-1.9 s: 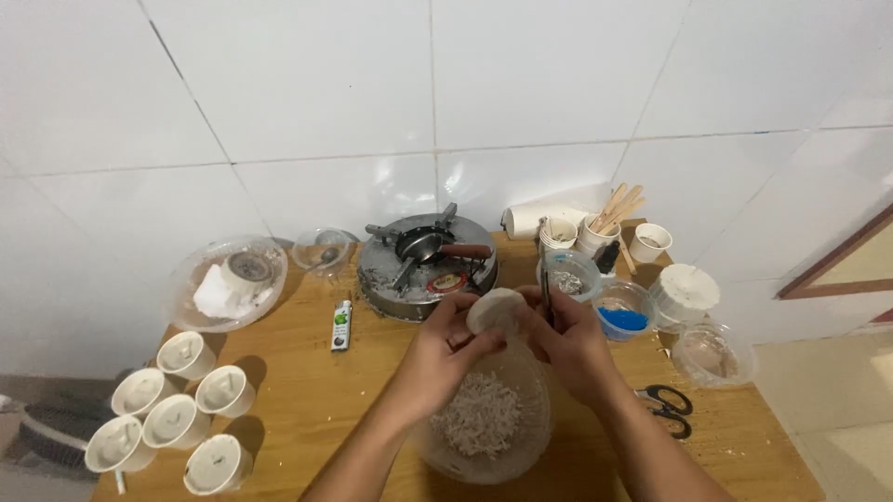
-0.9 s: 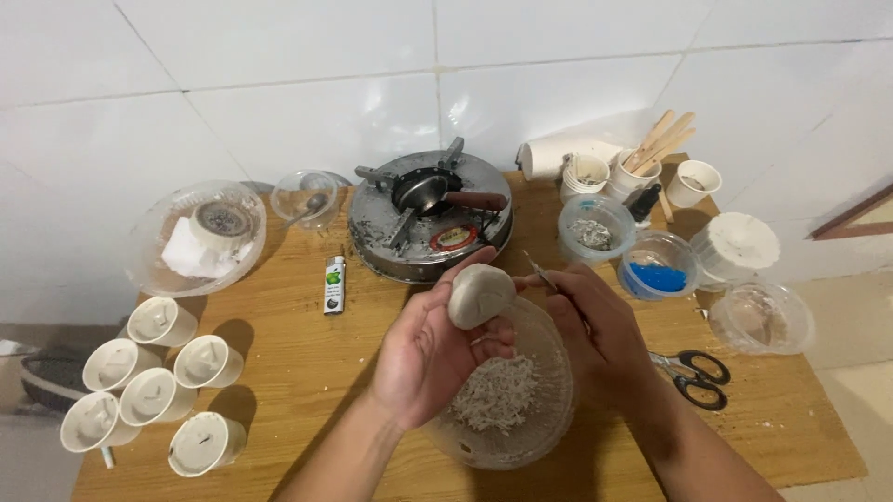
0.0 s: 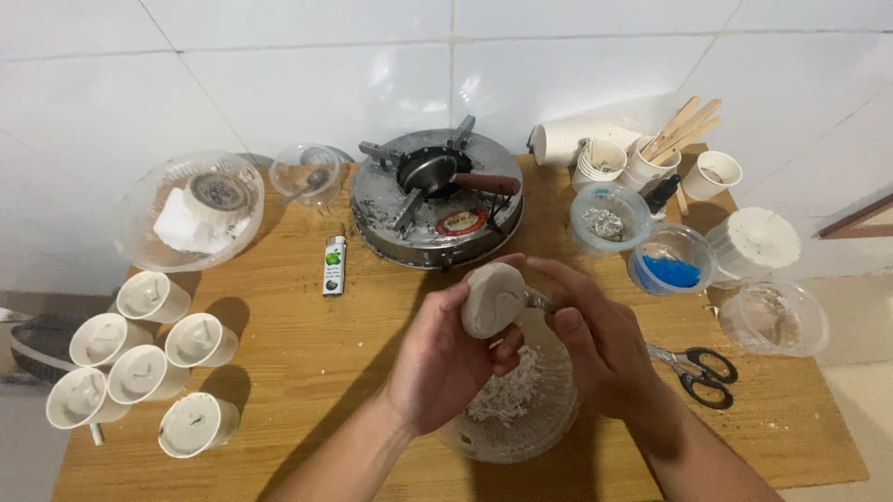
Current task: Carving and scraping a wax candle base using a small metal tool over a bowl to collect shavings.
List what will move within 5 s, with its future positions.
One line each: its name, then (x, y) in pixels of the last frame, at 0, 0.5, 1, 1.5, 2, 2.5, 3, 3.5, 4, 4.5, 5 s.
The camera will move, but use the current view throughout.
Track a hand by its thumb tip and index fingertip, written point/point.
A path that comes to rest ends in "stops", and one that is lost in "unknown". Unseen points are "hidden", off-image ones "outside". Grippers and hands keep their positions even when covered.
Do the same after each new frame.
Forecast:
round white wax disc: (493, 300) (493, 313) (481, 290) (484, 306) (492, 328) (475, 301) (470, 307) (468, 304) (466, 303) (470, 304) (487, 302)
small metal carving tool: (546, 304) (529, 328) (533, 328) (557, 326) (585, 297) (590, 261) (549, 290) (541, 313) (537, 314) (542, 309) (528, 331)
left hand: (466, 284)/(522, 264) (482, 297)/(515, 268) (470, 280)/(474, 245) (472, 282)/(496, 255) (467, 272)/(526, 325) (448, 261)/(517, 268) (430, 255)/(518, 291) (426, 252)/(512, 286) (426, 254)/(513, 285) (462, 272)/(507, 263) (469, 274)/(491, 268)
right hand: (564, 310)/(539, 262) (541, 331)/(529, 262) (546, 326)/(531, 261) (517, 333)/(517, 273) (529, 308)/(524, 309) (586, 281)/(576, 223) (556, 299)/(534, 261) (538, 320)/(523, 274) (536, 321)/(524, 277) (546, 318)/(529, 273) (531, 334)/(522, 270)

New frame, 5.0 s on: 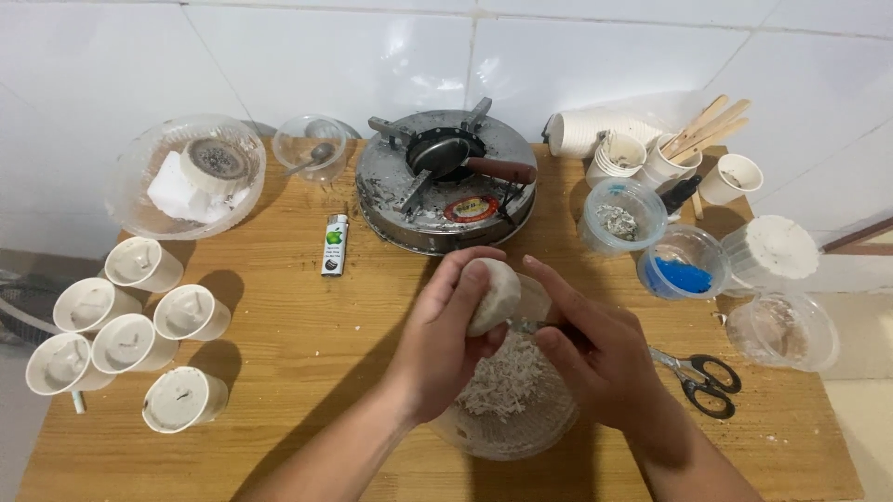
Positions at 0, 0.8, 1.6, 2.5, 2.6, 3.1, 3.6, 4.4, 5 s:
round white wax disc: (495, 294) (494, 310) (499, 316) stops
small metal carving tool: (537, 328) (530, 340) stops
left hand: (478, 264)/(502, 260) (470, 263)/(493, 302) stops
right hand: (540, 331)/(535, 263) (515, 347)/(518, 279) (520, 349)/(519, 292) stops

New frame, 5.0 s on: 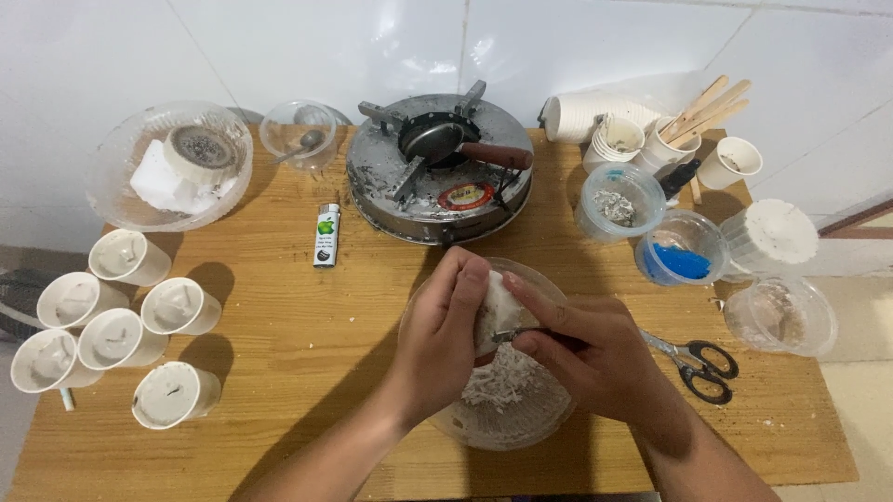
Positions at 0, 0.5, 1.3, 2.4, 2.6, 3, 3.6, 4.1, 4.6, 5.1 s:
left hand: (478, 261)/(487, 296) (475, 262)/(486, 300) (481, 262)/(488, 303) (480, 270)/(489, 301) (484, 277)/(496, 305) (475, 264)/(487, 299) (473, 269)/(486, 298) (472, 270)/(490, 299) (488, 274)/(492, 316) (463, 259)/(484, 292)

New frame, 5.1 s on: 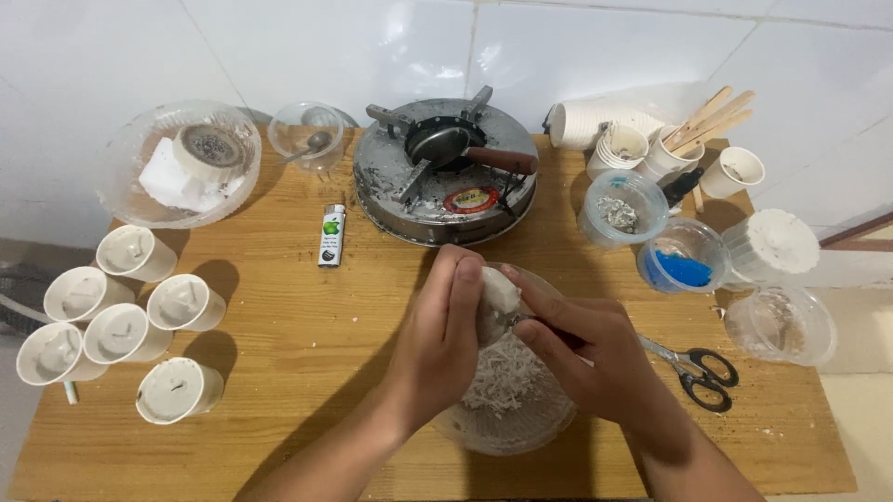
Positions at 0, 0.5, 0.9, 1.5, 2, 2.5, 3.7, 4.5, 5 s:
round white wax disc: (498, 301) (495, 306) (494, 305) (494, 306) (497, 310) (496, 313) (493, 320) (496, 313) (508, 306)
small metal carving tool: (525, 319) (522, 318) (522, 318) (524, 328) (523, 324) (524, 327) (529, 334) (546, 318) (552, 306)
left hand: (468, 262)/(488, 295) (463, 273)/(481, 289) (462, 270)/(482, 293) (461, 266)/(483, 293) (463, 276)/(482, 294) (461, 278)/(484, 291) (481, 260)/(493, 305) (485, 257)/(492, 306) (485, 259)/(517, 261)
right hand: (522, 329)/(509, 271) (521, 327)/(506, 275) (519, 323)/(505, 273) (511, 338)/(501, 272) (520, 333)/(500, 278) (523, 333)/(498, 282) (519, 344)/(503, 282) (547, 322)/(540, 257) (548, 314)/(538, 257)

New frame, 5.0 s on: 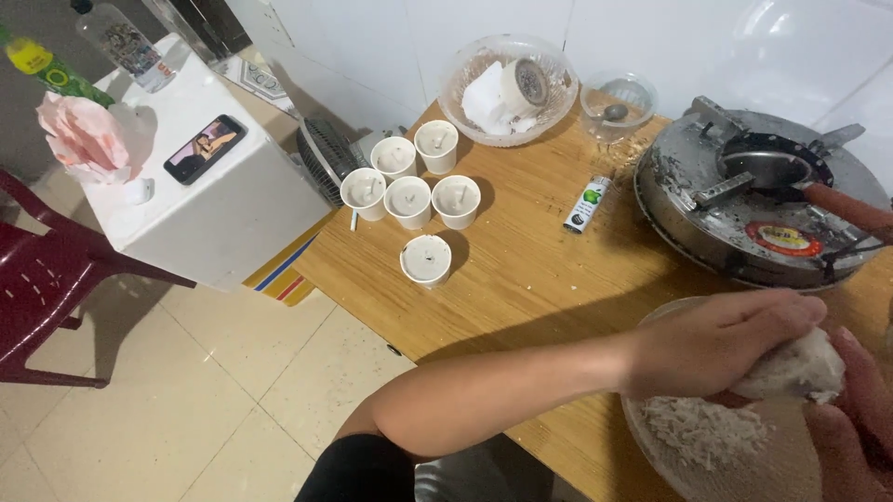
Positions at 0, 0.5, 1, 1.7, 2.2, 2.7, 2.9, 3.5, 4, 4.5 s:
round white wax disc: (795, 367) (799, 367) (759, 273) (704, 232) (715, 238) (692, 250) (704, 258) (745, 281) (712, 290) (714, 303)
small metal carving tool: (823, 399) (820, 391) (848, 370) (776, 338) (779, 306) (783, 253) (814, 268) (853, 300) (764, 342) (747, 348)
left hand: (811, 306)/(831, 329) (817, 307)/(778, 350) (742, 215)/(760, 251) (667, 183)/(701, 208) (681, 183)/(722, 223) (714, 202)/(735, 248) (735, 211)/(745, 258) (759, 221)/(817, 292) (730, 231)/(792, 332) (743, 242)/(764, 316)
right hand: (812, 404)/(836, 338) (821, 396)/(832, 344) (850, 385)/(855, 338) (803, 408)/(802, 313) (824, 275)/(805, 200) (831, 288)/(807, 260) (844, 304)/(824, 274) (843, 324)/(839, 243) (731, 354)/(761, 235) (721, 365)/(749, 250)

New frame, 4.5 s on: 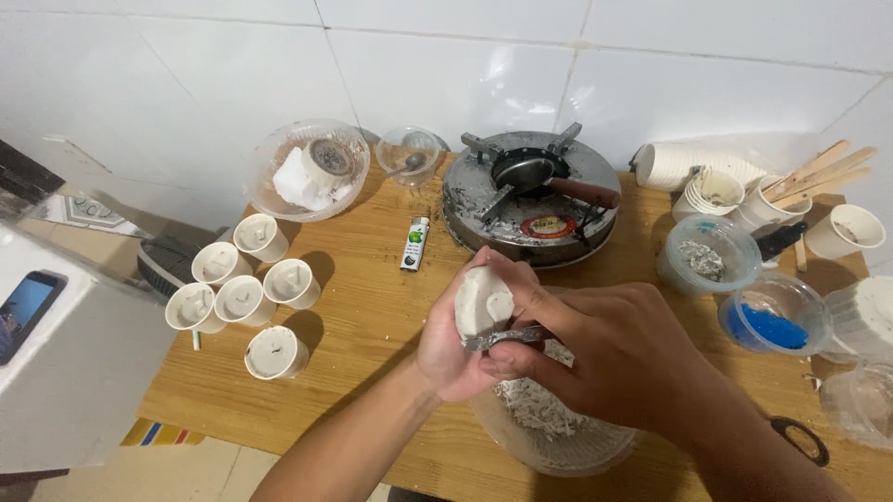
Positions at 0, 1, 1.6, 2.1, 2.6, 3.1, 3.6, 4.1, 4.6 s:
round white wax disc: (483, 307) (484, 311) (486, 316) (490, 321) (491, 322) (498, 294) stops
small metal carving tool: (513, 335) (510, 335) (516, 339) (521, 340) (526, 341) (531, 325) (529, 322) (527, 316) (525, 311)
left hand: (486, 252)/(516, 304) (486, 258)/(509, 314) (493, 264)/(518, 310) (497, 261)/(519, 318) (486, 262)/(516, 325) (473, 244)/(519, 304) (470, 250)/(513, 285) stops
right hand: (501, 356)/(489, 257) (498, 354)/(491, 255) (499, 356)/(487, 258) (505, 359)/(491, 258) (509, 357)/(492, 256) (523, 340)/(504, 252) (523, 334)/(502, 257) (522, 328)/(500, 260) (519, 324)/(501, 256)

